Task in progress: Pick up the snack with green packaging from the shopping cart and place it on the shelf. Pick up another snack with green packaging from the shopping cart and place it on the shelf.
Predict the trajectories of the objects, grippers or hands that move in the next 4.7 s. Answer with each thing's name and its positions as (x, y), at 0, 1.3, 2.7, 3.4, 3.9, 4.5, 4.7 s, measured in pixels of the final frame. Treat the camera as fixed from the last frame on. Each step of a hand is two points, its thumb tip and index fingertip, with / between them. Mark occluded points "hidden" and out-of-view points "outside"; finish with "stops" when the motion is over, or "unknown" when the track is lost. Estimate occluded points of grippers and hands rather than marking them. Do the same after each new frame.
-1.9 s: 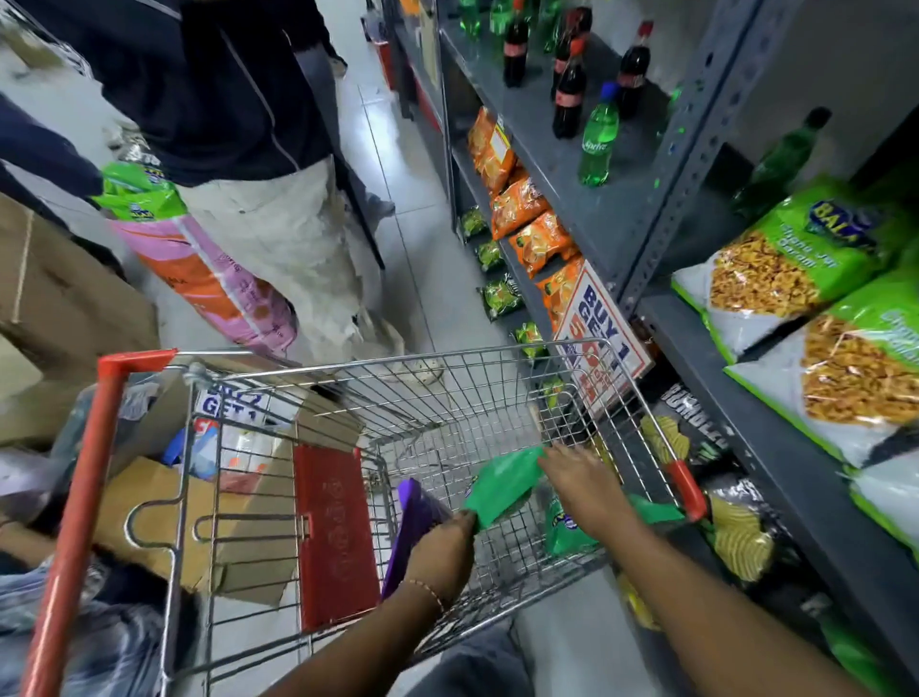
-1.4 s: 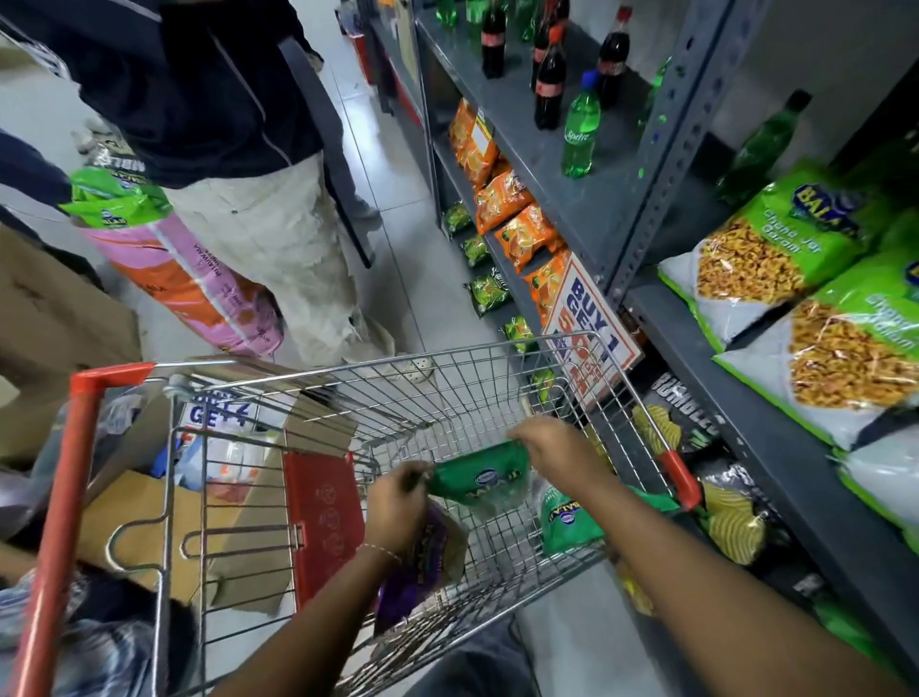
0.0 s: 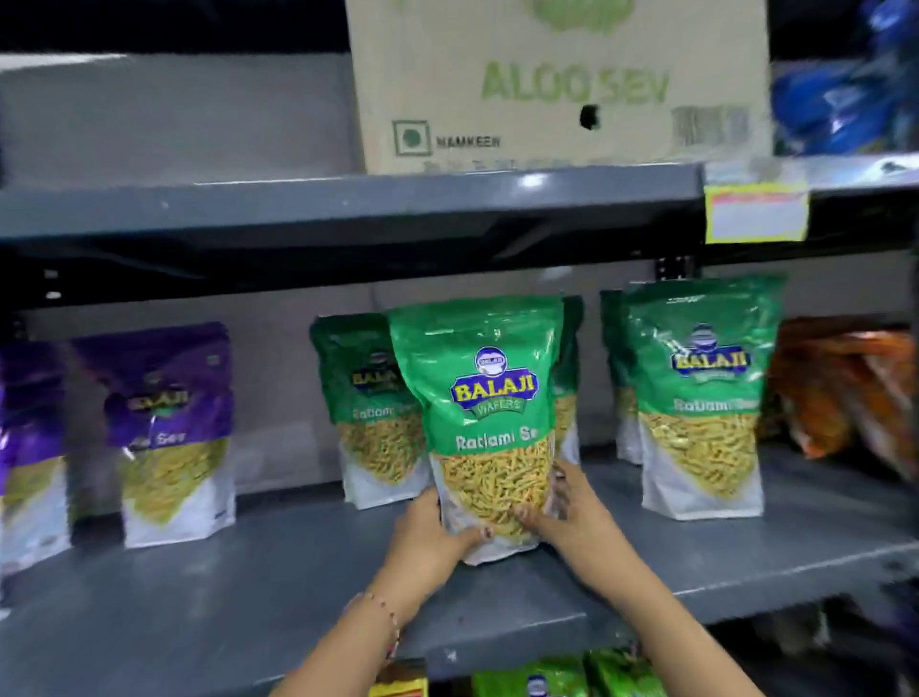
green Balaji Ratlami Sev pouch: (485, 424) hidden hidden (512, 411) stops
green Balaji Ratlami Sev pouch: outside outside outside (189, 476) (327, 438) stops
right hand: (510, 512)/(533, 462) outside outside (221, 619)/(264, 523) (353, 531)/(399, 478) (185, 619)/(218, 526) outside

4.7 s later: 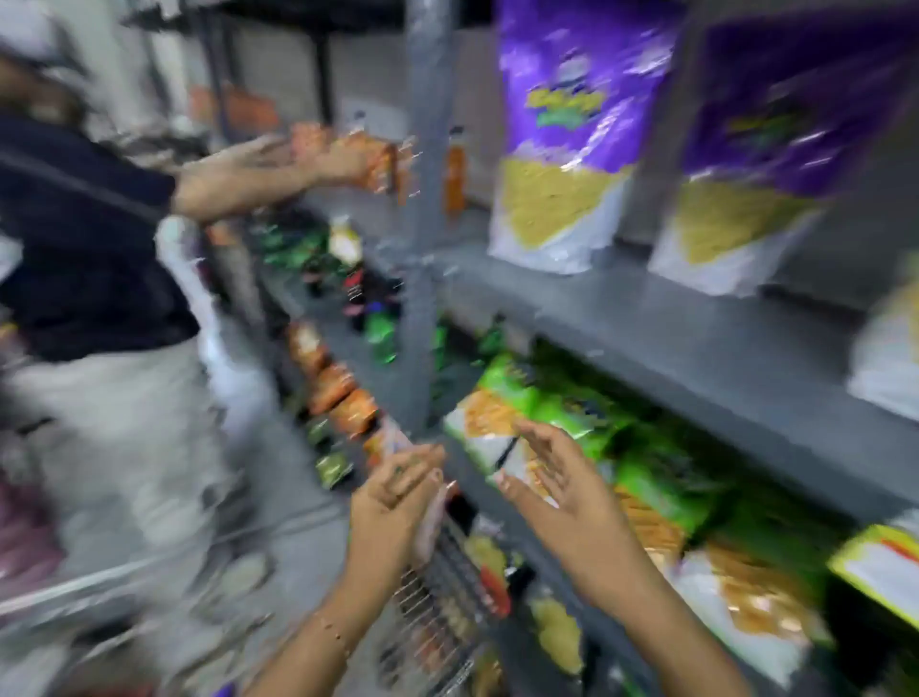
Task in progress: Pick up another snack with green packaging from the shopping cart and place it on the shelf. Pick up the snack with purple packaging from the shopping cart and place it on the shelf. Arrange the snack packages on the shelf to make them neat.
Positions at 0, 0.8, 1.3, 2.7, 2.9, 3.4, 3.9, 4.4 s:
purple Balaji Aloo Sev pouch: hidden outside outside (673, 175) stops
left hand: (440, 489)/(441, 464) outside outside (645, 212)/(618, 180) (878, 286)/(850, 200) outside outside outside
right hand: (495, 480)/(502, 428) outside/(259, 695) (296, 694)/outside (749, 249)/(802, 202) outside outside unknown

